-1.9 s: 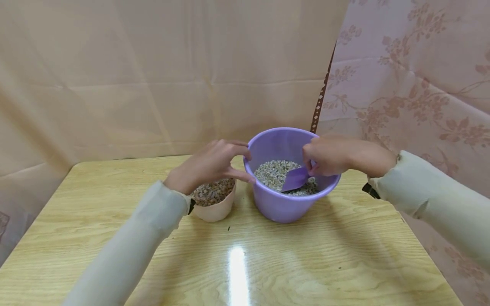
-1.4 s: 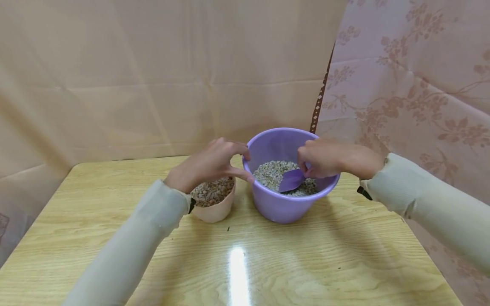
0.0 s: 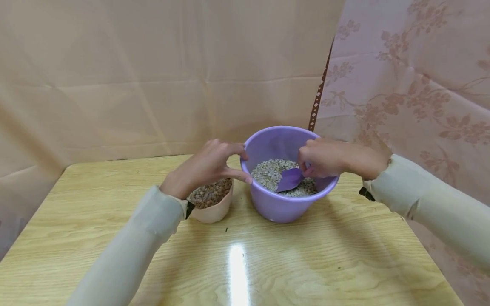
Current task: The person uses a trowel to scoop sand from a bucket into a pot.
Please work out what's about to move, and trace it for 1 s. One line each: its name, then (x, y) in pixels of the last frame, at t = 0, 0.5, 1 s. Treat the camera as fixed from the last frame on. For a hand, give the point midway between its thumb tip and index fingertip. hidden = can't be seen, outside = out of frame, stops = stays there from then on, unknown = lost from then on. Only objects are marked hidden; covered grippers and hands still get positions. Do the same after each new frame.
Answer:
right hand: (307, 174) (305, 179) (296, 180)

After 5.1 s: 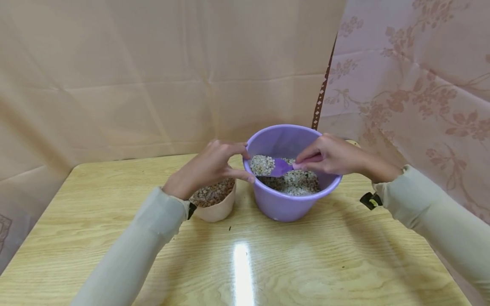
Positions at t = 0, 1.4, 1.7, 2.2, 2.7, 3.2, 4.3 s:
purple trowel with pink handle: (286, 167) (288, 163) (289, 161) (291, 158) (294, 156) (294, 152) (280, 147)
left hand: (253, 172) (254, 171) (254, 171) (254, 171) (254, 171) (252, 170) (216, 173)
right hand: (297, 169) (303, 165) (304, 163) (306, 162) (309, 158) (311, 154) (297, 151)

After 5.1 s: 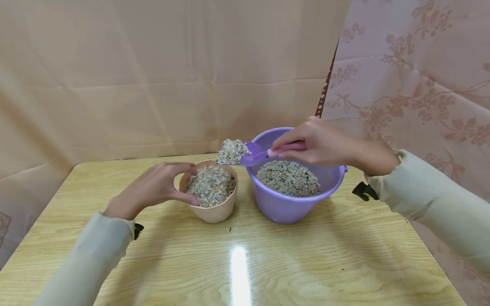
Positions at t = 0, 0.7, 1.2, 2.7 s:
purple trowel with pink handle: (259, 155) (241, 160) (233, 163) (225, 166)
left hand: (200, 188) (187, 199) stops
right hand: (276, 158) (256, 162) (247, 165) (240, 166)

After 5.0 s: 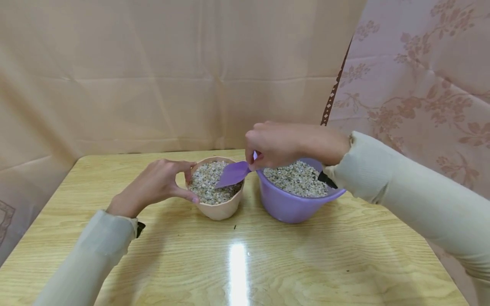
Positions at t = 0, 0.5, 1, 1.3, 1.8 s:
purple trowel with pink handle: (238, 171) (240, 173) (225, 167) (230, 163) (228, 168)
right hand: (252, 169) (254, 170) (238, 165) (244, 162) (242, 166)

